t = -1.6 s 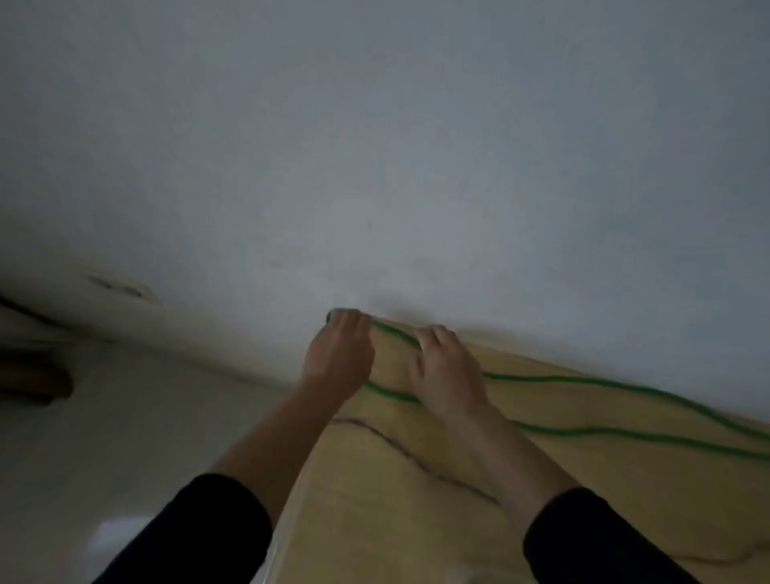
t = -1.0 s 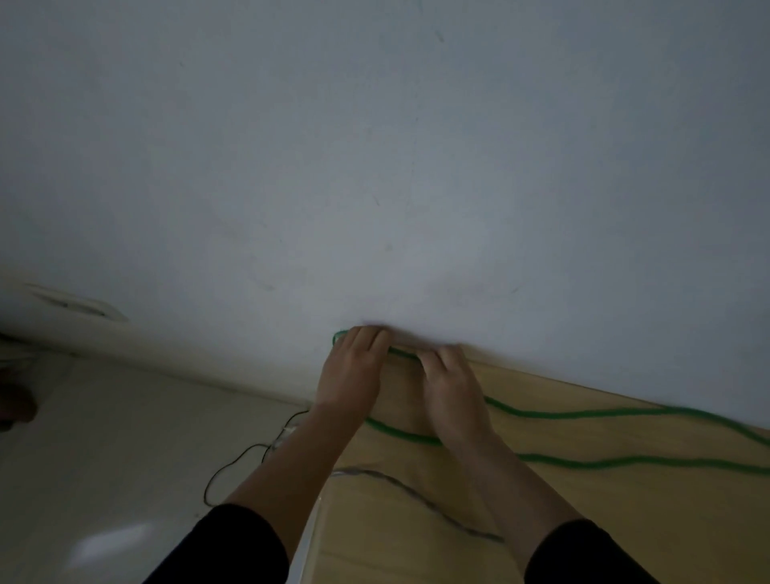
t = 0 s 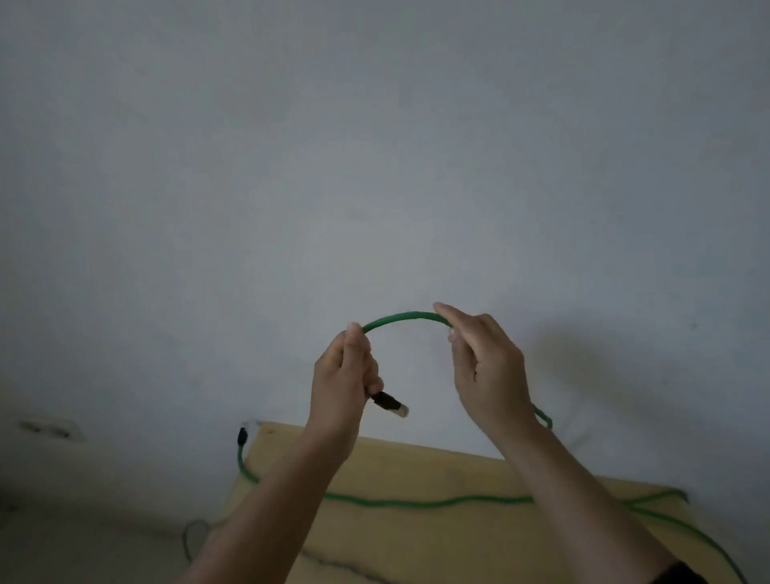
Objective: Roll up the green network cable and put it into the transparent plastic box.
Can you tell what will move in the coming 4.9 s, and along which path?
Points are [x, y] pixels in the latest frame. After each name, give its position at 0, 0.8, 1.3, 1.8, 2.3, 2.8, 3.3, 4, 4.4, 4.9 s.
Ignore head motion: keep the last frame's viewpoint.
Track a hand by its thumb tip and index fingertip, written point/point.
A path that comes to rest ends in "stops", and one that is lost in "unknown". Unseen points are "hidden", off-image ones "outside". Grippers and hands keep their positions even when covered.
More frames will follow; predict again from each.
green network cable: [544, 418] [498, 301] [513, 366] [643, 369] [454, 326] [522, 347] [430, 272] [489, 344] [528, 346] [449, 310]
left hand: [353, 320]/[366, 357] [423, 253]/[472, 265] [478, 312]/[509, 308] [490, 312]/[538, 336] [412, 206]/[439, 183] [502, 346]/[563, 374] [418, 200]/[451, 192] [481, 329]/[507, 380] [463, 307]/[485, 265] [375, 263]/[418, 250]
right hand: [458, 328]/[440, 301] [505, 354]/[495, 308] [484, 364]/[477, 364] [536, 278]/[530, 279] [467, 353]/[450, 356] [522, 318]/[532, 310] [467, 365]/[437, 363] [501, 335]/[469, 298] [509, 288]/[482, 266] [522, 329]/[498, 284]

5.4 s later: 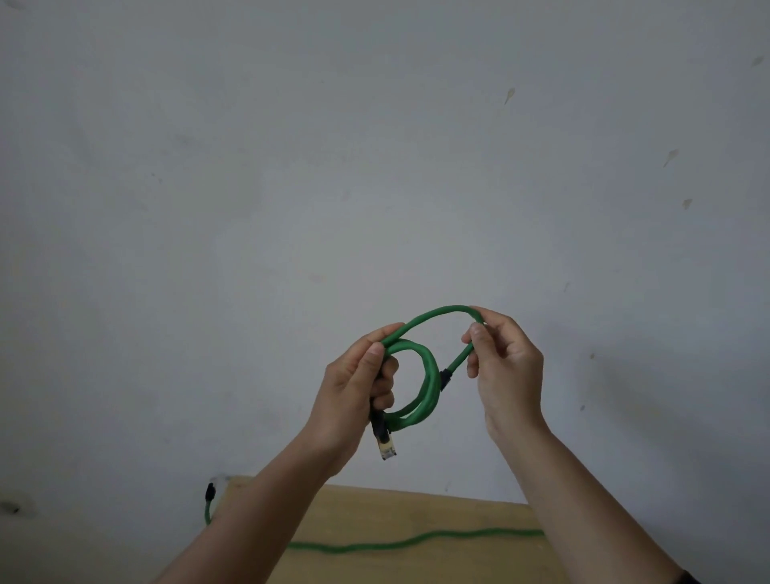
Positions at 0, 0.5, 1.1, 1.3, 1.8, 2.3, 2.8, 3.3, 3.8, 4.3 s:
green network cable: [430, 376] [422, 368] [410, 345] [393, 318] [395, 325] [411, 369] [407, 382] [397, 395] [393, 389] [381, 479]
left hand: [377, 344]/[407, 330] [373, 341]/[400, 326] [358, 324]/[381, 308] [360, 320]/[387, 307] [360, 325]/[387, 317] [364, 334]/[393, 341] [374, 345]/[402, 337] [356, 344]/[387, 333] [359, 369]/[388, 360] [343, 478]/[348, 443]
right hand: [476, 325]/[466, 311] [453, 345]/[443, 331] [425, 340]/[407, 330] [401, 354]/[392, 314] [370, 361]/[361, 359] [437, 296]/[432, 305] [403, 333]/[419, 342] [389, 362]/[382, 327] [388, 402]/[402, 348] [370, 494]/[386, 443]

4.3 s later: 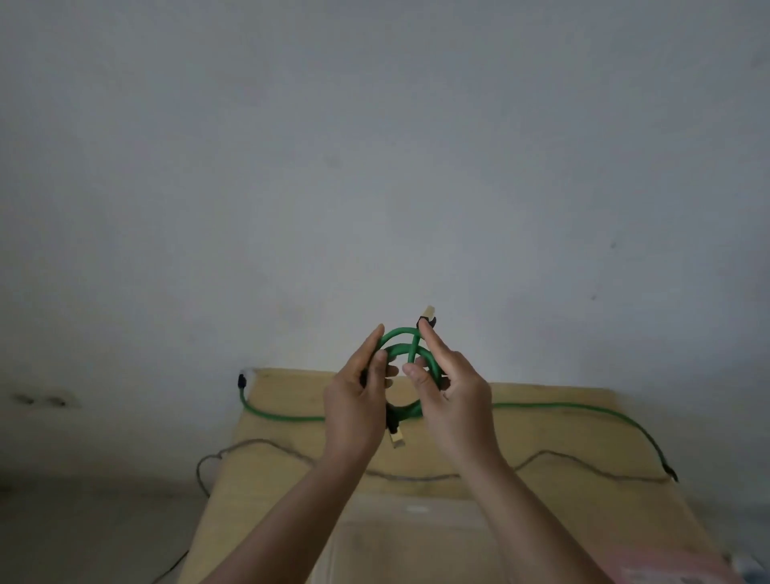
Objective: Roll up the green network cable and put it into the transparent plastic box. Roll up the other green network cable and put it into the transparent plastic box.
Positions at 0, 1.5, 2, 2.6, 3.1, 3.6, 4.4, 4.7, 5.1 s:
green network cable: [411, 355] [387, 561] [387, 563] [363, 565] [363, 565] hidden hidden hidden hidden
green network cable: [498, 406] [498, 406] [498, 406] [498, 406] [498, 406] [452, 405] [399, 287] [420, 271] [409, 314]
left hand: [381, 352]/[383, 322] [358, 541]/[366, 516] [377, 569]/[378, 537] [314, 511]/[321, 494] [257, 424]/[268, 404] [274, 372]/[276, 374] [347, 241]/[378, 237] [397, 217]/[435, 216] [396, 208]/[421, 198]
right hand: [407, 364]/[421, 320] [388, 563]/[399, 525] [395, 567]/[399, 553] [367, 525]/[371, 494] [308, 435]/[309, 410] [324, 390]/[314, 371] [435, 312]/[429, 275] [461, 297]/[451, 263] [436, 307]/[416, 296]

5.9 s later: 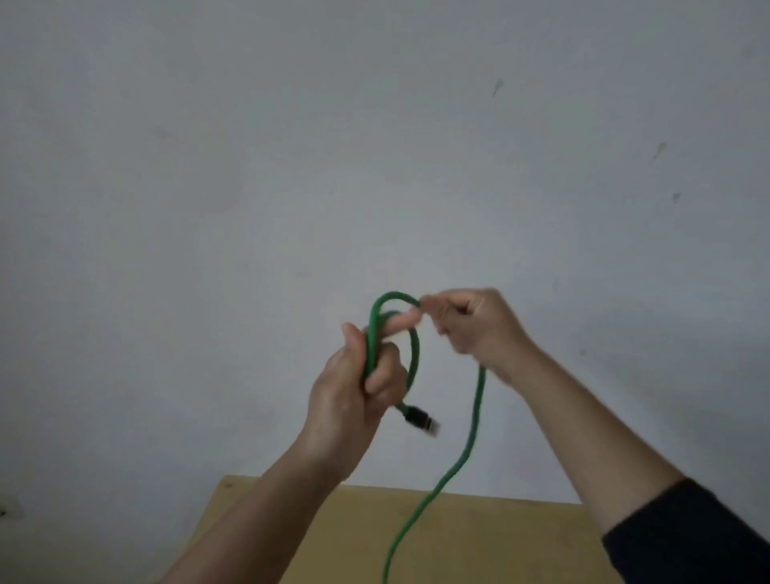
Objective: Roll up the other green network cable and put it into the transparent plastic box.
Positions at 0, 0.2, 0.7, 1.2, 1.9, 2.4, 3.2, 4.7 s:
green network cable: [479, 391] [365, 340] [393, 367] [392, 333] [382, 362] [387, 357] [370, 351] [382, 353]
left hand: [359, 317]/[426, 319] [316, 275]/[350, 260] [382, 353]/[409, 365] [335, 288]/[400, 287] [394, 364]/[393, 388] [370, 333]/[436, 381] [313, 319]/[367, 333] [324, 322]/[350, 340]
right hand: [418, 293]/[413, 314] [384, 367]/[368, 381] [403, 338]/[418, 343] [417, 329]/[395, 336] [402, 394]/[407, 400] [410, 335]/[395, 352] [395, 400]/[371, 388] [373, 396]/[377, 420]

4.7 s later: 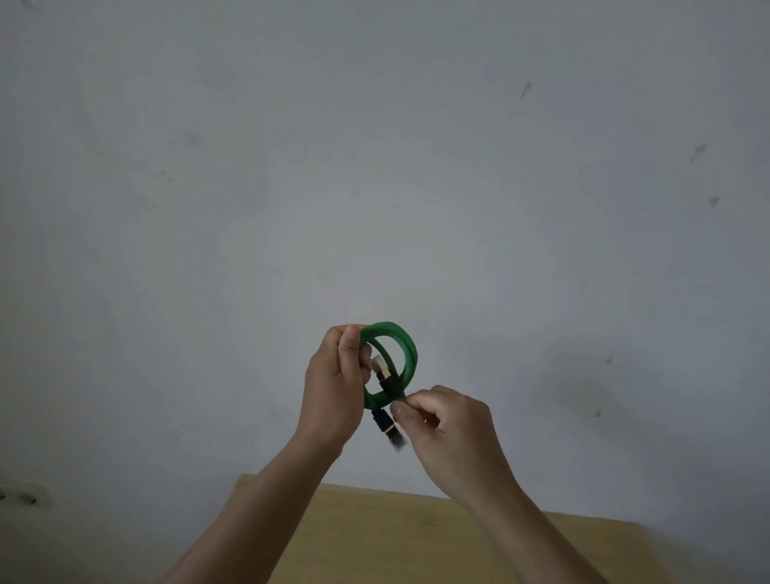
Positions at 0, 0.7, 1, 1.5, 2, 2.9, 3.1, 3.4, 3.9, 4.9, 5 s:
green network cable: [402, 356] [410, 361] [412, 360] [426, 373] [416, 424] [413, 428] [413, 420] [411, 420] [396, 409] [397, 494] [397, 531]
left hand: [348, 325]/[373, 343] [362, 338]/[383, 347] [368, 337]/[395, 350] [371, 339]/[402, 349] [381, 373]/[399, 402] [384, 377]/[396, 409] [379, 369]/[392, 398] [385, 374]/[392, 408] [351, 374]/[371, 401] [353, 453]/[374, 478] [356, 483]/[379, 502]
right hand: [396, 401]/[400, 424] [413, 373]/[428, 411] [397, 368]/[422, 368] [397, 372]/[427, 315] [438, 369]/[421, 357] [440, 378]/[427, 367] [438, 381]/[419, 375] [448, 369]/[444, 367] [419, 377]/[417, 363] [400, 483]/[406, 447] [403, 517]/[410, 479]

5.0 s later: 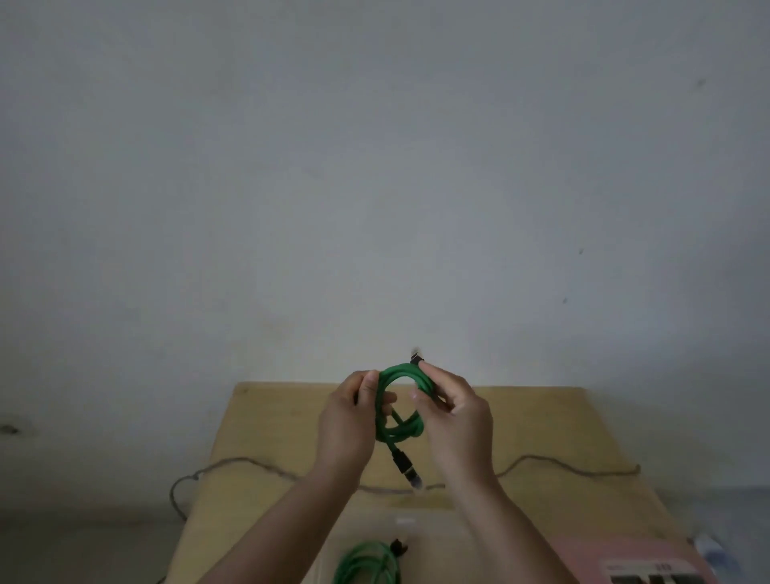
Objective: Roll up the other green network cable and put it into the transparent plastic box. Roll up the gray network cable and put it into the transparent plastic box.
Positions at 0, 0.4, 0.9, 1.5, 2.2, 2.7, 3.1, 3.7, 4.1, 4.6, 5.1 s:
green network cable: [398, 409] [433, 535] outside [441, 571] [390, 562] [463, 557] [463, 557] [463, 557] [463, 557] hidden hidden
gray network cable: [387, 491] [387, 491] [387, 491] [387, 491] [387, 491] [387, 491] [387, 491] [358, 498] [365, 472] [354, 271] [475, 383]
left hand: [368, 367]/[390, 381] [409, 505]/[427, 498] [427, 560]/[434, 547] [441, 540]/[444, 543] outside/[387, 556] [321, 525]/[325, 513] [167, 495]/[173, 481] [195, 483]/[198, 477] [192, 401]/[199, 413] [238, 304]/[245, 316] [405, 282]/[403, 301]
right hand: [414, 389]/[417, 359] [453, 526]/[454, 487] [472, 579]/[474, 550] [468, 561]/[468, 529] [422, 566]/[421, 554] [376, 537]/[383, 508] [233, 509]/[240, 475] [226, 485]/[219, 464] [236, 392]/[232, 389] [355, 273]/[346, 260] [443, 278]/[432, 277]

